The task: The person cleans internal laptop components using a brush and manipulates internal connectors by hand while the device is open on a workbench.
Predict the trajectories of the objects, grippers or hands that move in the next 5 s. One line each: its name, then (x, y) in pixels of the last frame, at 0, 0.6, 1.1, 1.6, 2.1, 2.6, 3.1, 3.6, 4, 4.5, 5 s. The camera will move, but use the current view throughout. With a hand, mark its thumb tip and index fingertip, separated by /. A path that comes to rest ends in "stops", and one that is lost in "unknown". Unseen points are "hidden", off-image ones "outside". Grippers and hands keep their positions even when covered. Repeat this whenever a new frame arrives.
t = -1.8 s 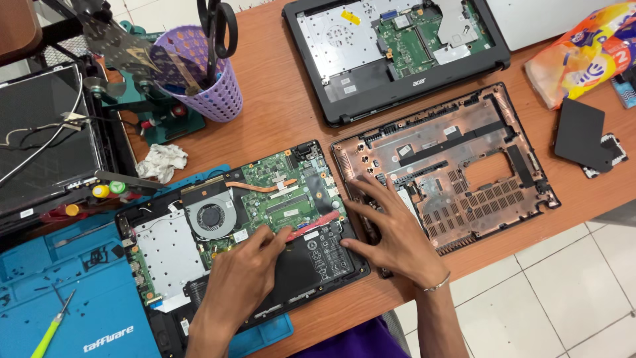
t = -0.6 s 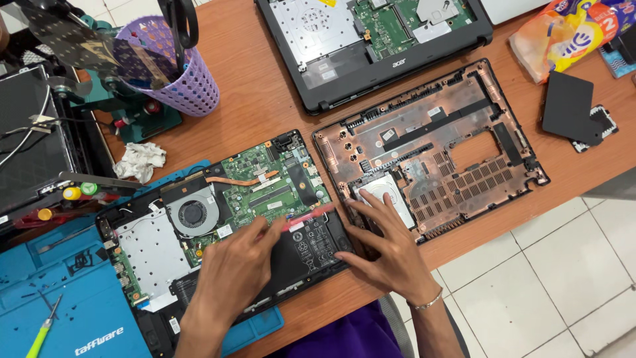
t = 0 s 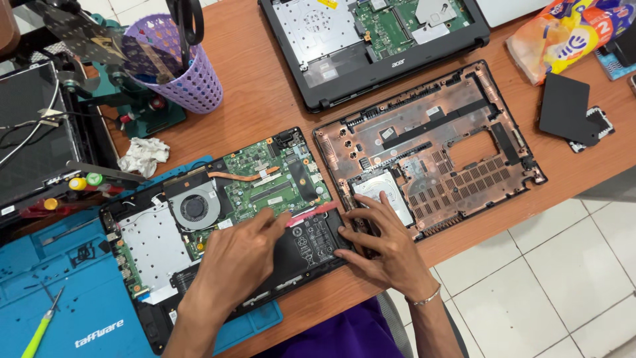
pink toothbrush: (291, 222) (284, 223) (276, 220) (270, 220) (277, 236) (285, 251) (290, 258) (296, 260) (294, 253) (303, 276) (343, 279)
left hand: (263, 240)/(282, 215) (255, 247)/(276, 219) (249, 234)/(268, 212) (245, 231)/(264, 212) (251, 256)/(269, 228) (256, 274)/(275, 242) (263, 279)/(279, 251) (261, 288)/(285, 252) (275, 275)/(285, 249) (296, 296)/(295, 267) (275, 284)/(281, 265)
right hand: (338, 255)/(340, 236) (339, 256)/(340, 236) (337, 253)/(340, 235) (338, 252)/(340, 233) (340, 257)/(340, 232) (343, 264)/(340, 233) (345, 265)/(340, 233) (345, 268)/(342, 232) (344, 262)/(343, 230) (312, 266)/(312, 263) (338, 266)/(338, 257)

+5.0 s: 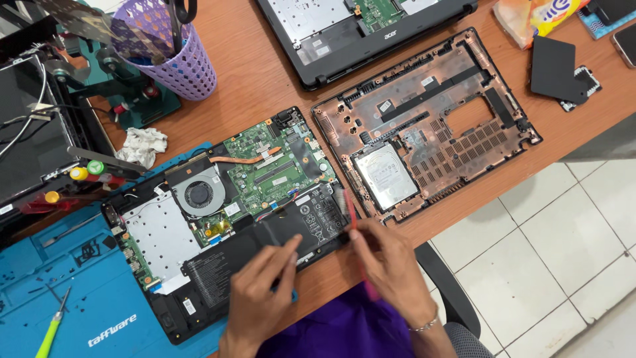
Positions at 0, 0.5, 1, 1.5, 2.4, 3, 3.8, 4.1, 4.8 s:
pink toothbrush: (359, 247) (387, 203) (389, 185) (395, 170) (398, 177) (396, 178) (393, 177) (396, 174) (391, 178)
left hand: (293, 257)/(298, 237) (287, 237)/(292, 215) (287, 235)/(293, 212) stops
right hand: (353, 234)/(352, 227) (373, 205)/(371, 194) (376, 188)/(370, 181) (382, 174)/(376, 167) (386, 184)/(374, 175) (390, 184)/(374, 178) (381, 183)/(374, 176) (385, 179)/(378, 173) (381, 186)/(367, 180)

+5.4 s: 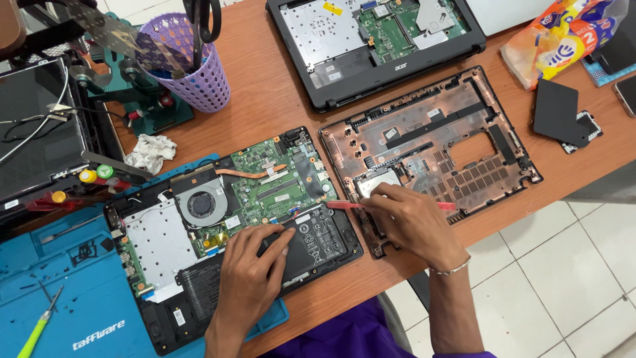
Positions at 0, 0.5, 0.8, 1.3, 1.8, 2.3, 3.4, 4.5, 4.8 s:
pink toothbrush: (389, 206) (395, 215) (393, 214) (400, 227) (406, 242) (405, 238) (408, 256) (424, 276) (422, 275)
right hand: (378, 213)/(365, 205) (380, 218)/(376, 213) (375, 215)/(375, 211) (382, 226)/(382, 221) (386, 238)/(385, 232) (388, 236)/(387, 228) (388, 250)/(390, 245) (400, 270)/(398, 261) (400, 272)/(399, 266)

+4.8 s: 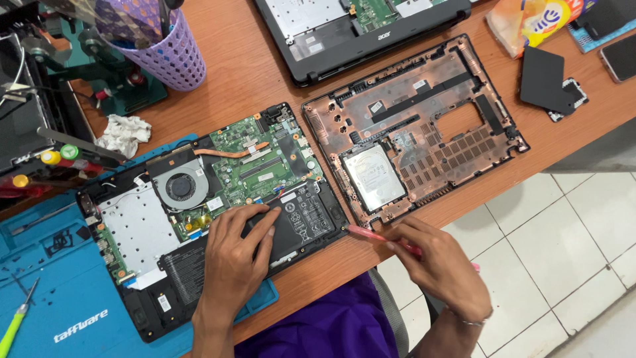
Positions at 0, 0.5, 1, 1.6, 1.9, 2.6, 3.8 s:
pink toothbrush: (410, 248) (414, 244) (410, 247) (413, 238) (402, 245) (403, 231) (407, 217)
right hand: (389, 246)/(387, 240) (394, 245)/(392, 236) (391, 248)/(385, 235) (393, 238)/(391, 227) (379, 244)/(379, 237) (381, 230)/(379, 222) (385, 216)/(383, 210)

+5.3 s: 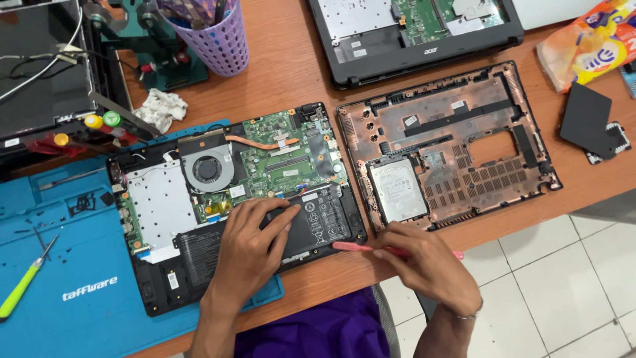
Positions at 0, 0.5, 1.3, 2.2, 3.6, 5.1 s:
pink toothbrush: (397, 252) (399, 250) (412, 252) (399, 257) (429, 256) (376, 261)
right hand: (378, 255)/(384, 250) (379, 251)/(382, 247) (393, 253)/(391, 246) (380, 259)/(382, 253) (411, 256)/(406, 248) (358, 263)/(354, 256)

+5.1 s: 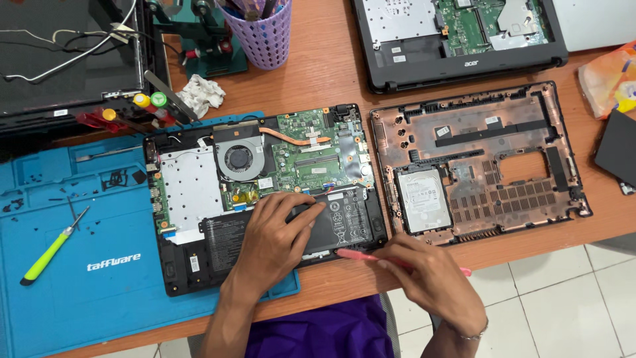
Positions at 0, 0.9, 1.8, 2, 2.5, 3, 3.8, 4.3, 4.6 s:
pink toothbrush: (401, 264) (403, 265) (393, 259) (397, 257) (387, 260) (383, 263) (380, 259) (362, 260) (365, 261)
left hand: (307, 225)/(321, 204) (307, 224)/(320, 204) (304, 224)/(316, 206) (301, 226)/(312, 206) (299, 228)/(310, 208) (298, 229)/(307, 209) (271, 240)/(280, 220) (260, 246)/(269, 224) (257, 248)/(266, 226)
right hand: (383, 264)/(379, 257) (382, 267)/(380, 260) (374, 262)/(370, 255) (377, 259)/(374, 252) (368, 262)/(363, 255) (363, 265)/(357, 259) (364, 261)/(357, 252) (344, 266)/(337, 257) (347, 265)/(340, 257)

